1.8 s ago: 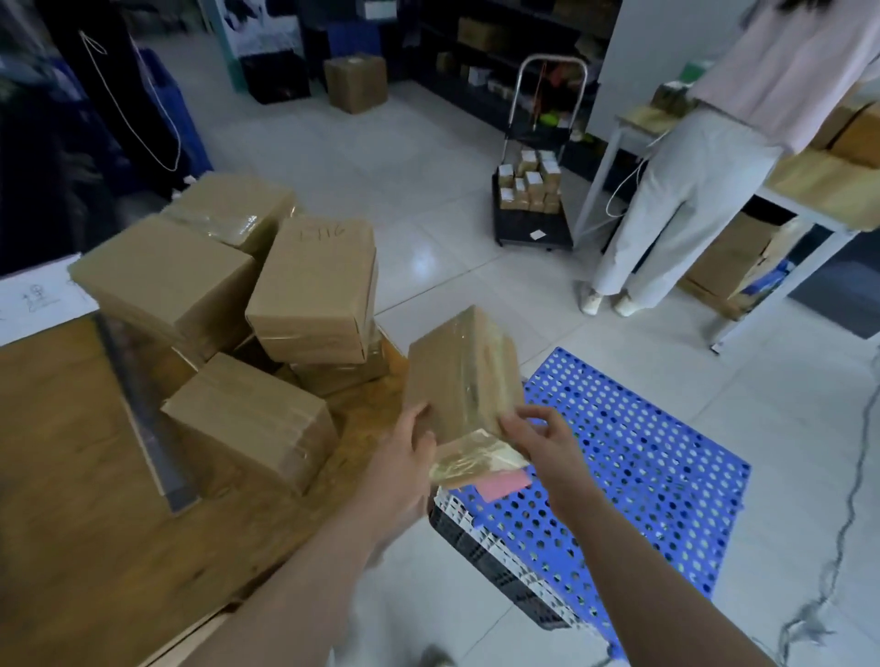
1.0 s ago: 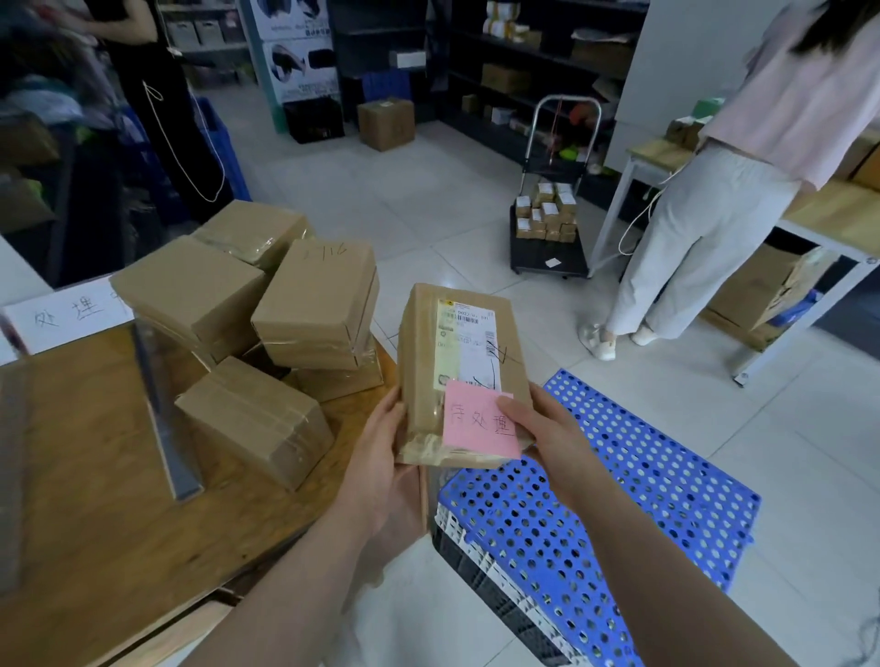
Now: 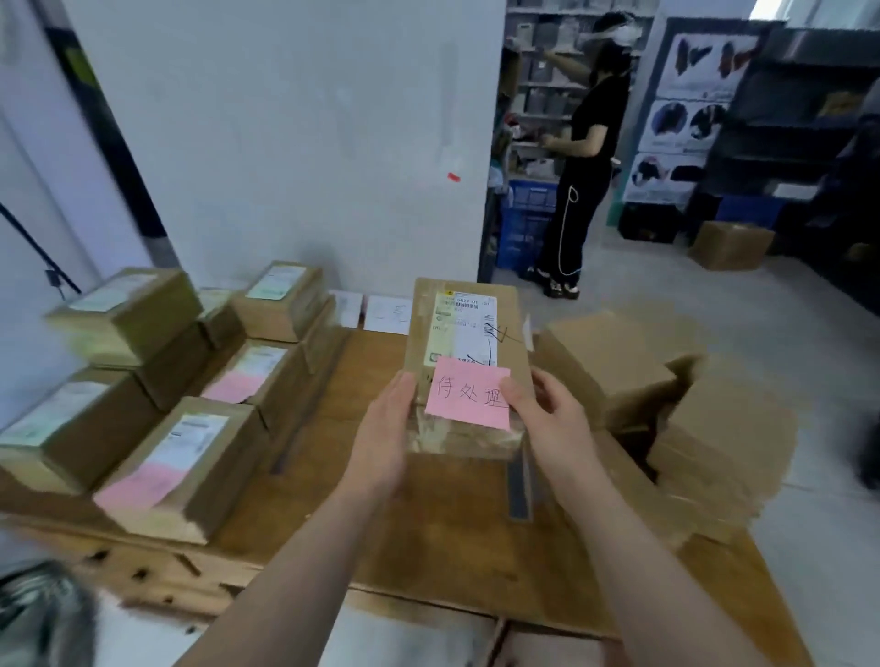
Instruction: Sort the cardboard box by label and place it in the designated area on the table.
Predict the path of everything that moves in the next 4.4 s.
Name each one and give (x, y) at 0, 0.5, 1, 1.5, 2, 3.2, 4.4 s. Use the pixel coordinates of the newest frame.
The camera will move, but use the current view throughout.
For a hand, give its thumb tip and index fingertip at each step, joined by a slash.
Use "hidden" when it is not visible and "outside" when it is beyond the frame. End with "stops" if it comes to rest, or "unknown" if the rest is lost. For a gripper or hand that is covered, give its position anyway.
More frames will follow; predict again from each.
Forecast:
cardboard box with pink note and scribbled label: (467, 366) (266, 351) (224, 358) (227, 350) stops
small cardboard box marked 2616 with green note: (639, 495) (639, 495) (639, 495) (639, 495) (639, 495) (614, 501) (697, 588)
left hand: (412, 370)/(431, 379) (175, 333)/(229, 351) (158, 339)/(164, 373) (164, 347)/(169, 366) (205, 316)/(219, 306) (597, 455)/(579, 447) (637, 526)/(630, 531)
right hand: (506, 377)/(519, 360) (268, 353)/(301, 337) (220, 362)/(236, 349) (216, 375)/(242, 350) (274, 343)/(303, 324) (658, 520)/(670, 523) (820, 626)/(779, 628)

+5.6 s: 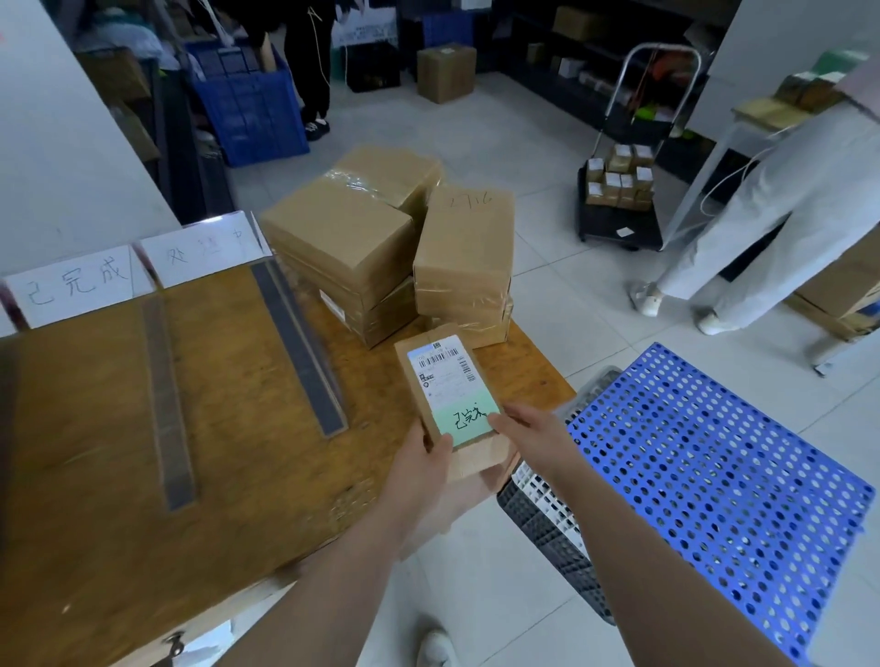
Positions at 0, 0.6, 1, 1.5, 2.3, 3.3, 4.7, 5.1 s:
small cardboard box marked 2616 with green note: (452, 402) (247, 324) outside (8, 355) (60, 323) stops
cardboard box marked 2716 with green note: (466, 253) (466, 253) (466, 253) (466, 253) (466, 253) (466, 253) (483, 251) (499, 295)
left hand: (445, 436)/(441, 413) (214, 369)/(207, 330) outside outside (9, 347)/(12, 335) (35, 292)/(44, 272) (456, 266)/(439, 246) (492, 309)/(450, 270)
right hand: (490, 414)/(486, 403) (290, 350)/(314, 331) outside/(40, 387) (27, 350)/(48, 352) (62, 331)/(81, 328) (115, 287)/(146, 261) (537, 238)/(537, 254) (548, 268)/(548, 283)

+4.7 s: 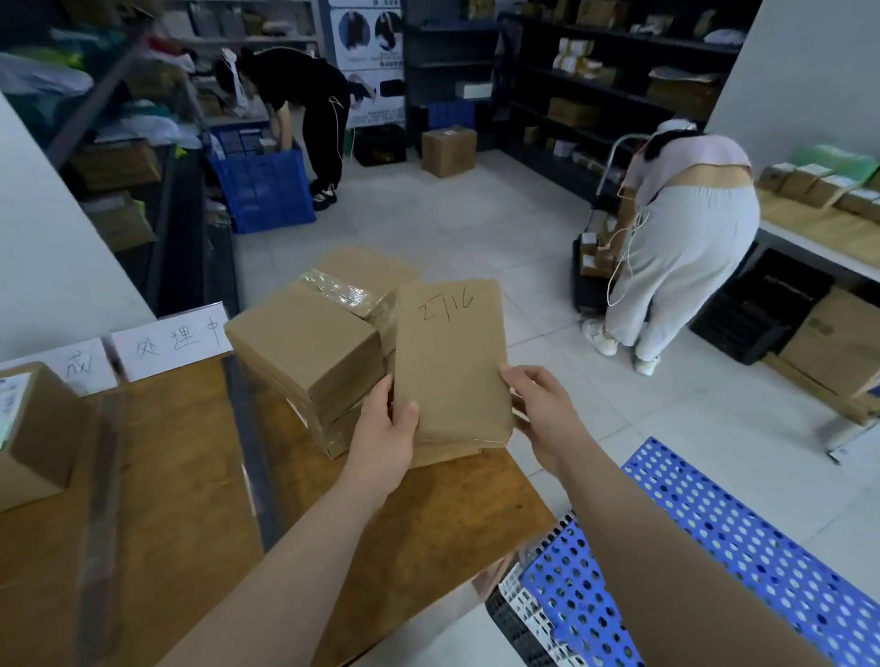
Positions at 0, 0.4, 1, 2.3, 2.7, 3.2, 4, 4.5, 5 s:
cardboard box marked 2716 with green note: (451, 364) (464, 420) (406, 456) (57, 504) outside (42, 558) (43, 552) (7, 557) (7, 557)
left hand: (412, 397)/(398, 369) (445, 455)/(404, 403) (354, 467)/(393, 450) outside outside outside outside (35, 470)/(49, 427) (369, 414)/(357, 401)
right hand: (500, 366)/(502, 379) (502, 421)/(514, 413) (458, 447)/(453, 438) (21, 495)/(20, 485) outside outside outside/(25, 500) (177, 433)/(215, 408) (454, 400)/(478, 385)

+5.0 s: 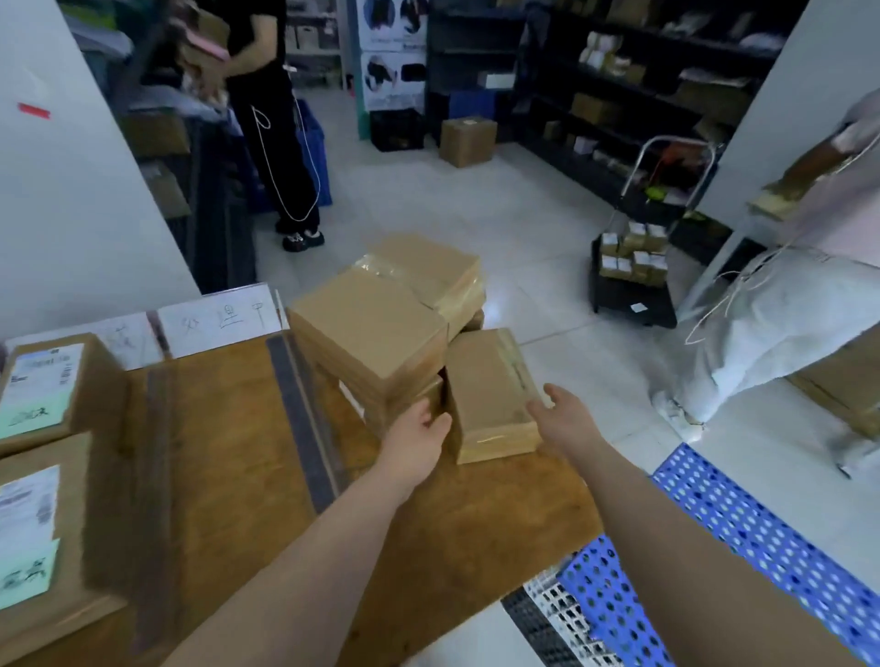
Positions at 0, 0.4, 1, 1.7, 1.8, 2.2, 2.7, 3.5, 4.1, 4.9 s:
taped cardboard box with green 处理中 note: (491, 392) (500, 403) (531, 441) (509, 474) (511, 476) (509, 470) (357, 498) (225, 370) stops
left hand: (445, 408)/(425, 394) (494, 402)/(469, 388) (537, 421)/(527, 447) (509, 489)/(477, 464) (521, 510)/(475, 467) (501, 495)/(474, 463) (293, 519)/(278, 476) (190, 377)/(177, 366) (197, 378)/(182, 364) (275, 317)/(261, 299)
right hand: (527, 398)/(545, 384) (559, 407)/(546, 417) (577, 414)/(580, 408) (562, 466)/(548, 462) (561, 465)/(547, 465) (563, 438)/(556, 458) (406, 454)/(407, 484) (259, 354)/(260, 360) (256, 357)/(257, 355) (369, 294)/(400, 278)

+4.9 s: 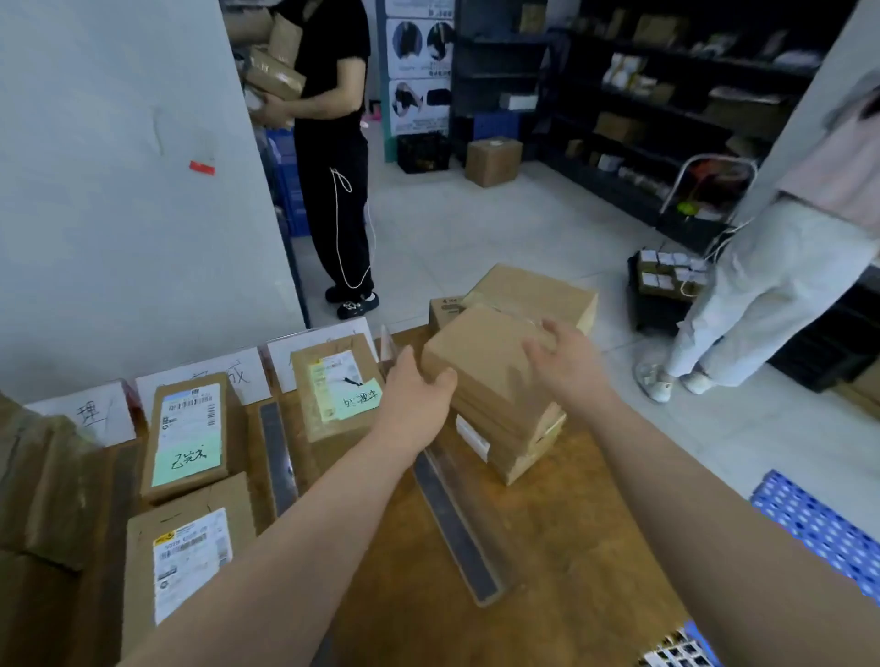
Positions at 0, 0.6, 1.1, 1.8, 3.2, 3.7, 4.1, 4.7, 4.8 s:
large cardboard box with green 已完成 note: (492, 369) (502, 375) (577, 405) (639, 428) outside outside outside outside outside
left hand: (448, 363)/(418, 343) (522, 386)/(473, 393) (653, 419)/(522, 413) (611, 471)/(597, 444) outside outside outside (299, 652)/(267, 584) (375, 577)/(344, 517)
right hand: (527, 337)/(545, 318) (572, 350)/(569, 360) (659, 402)/(610, 373) (731, 422)/(694, 413) outside outside outside (465, 579)/(466, 521) (525, 523)/(522, 475)

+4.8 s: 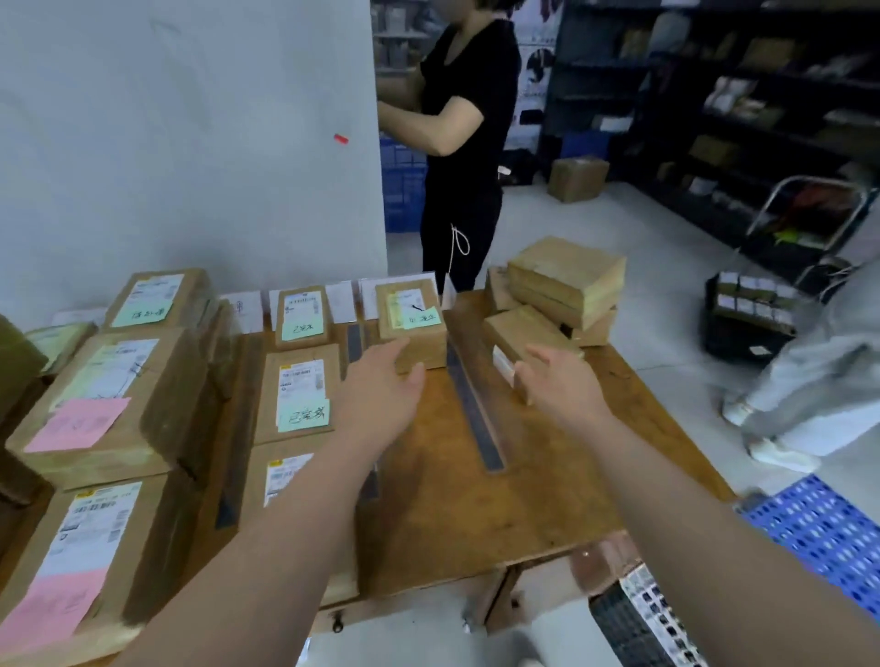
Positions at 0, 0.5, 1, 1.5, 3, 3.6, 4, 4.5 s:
glossy taped cardboard box with green 已完成 note: (567, 279) (567, 278) (557, 291) (560, 285) (408, 330) (306, 367) (279, 360) (277, 358)
left hand: (419, 357)/(405, 331) (569, 265)/(554, 269) (580, 265)/(549, 269) (588, 252)/(561, 280) (357, 324)/(382, 328) (247, 364)/(266, 351) (243, 362)/(236, 355) (247, 331)/(246, 318)
right hand: (519, 360)/(525, 344) (640, 263)/(644, 259) (623, 252)/(602, 262) (625, 244)/(611, 249) (434, 308)/(437, 314) (334, 352)/(337, 346) (314, 360)/(311, 346) (336, 332)/(353, 312)

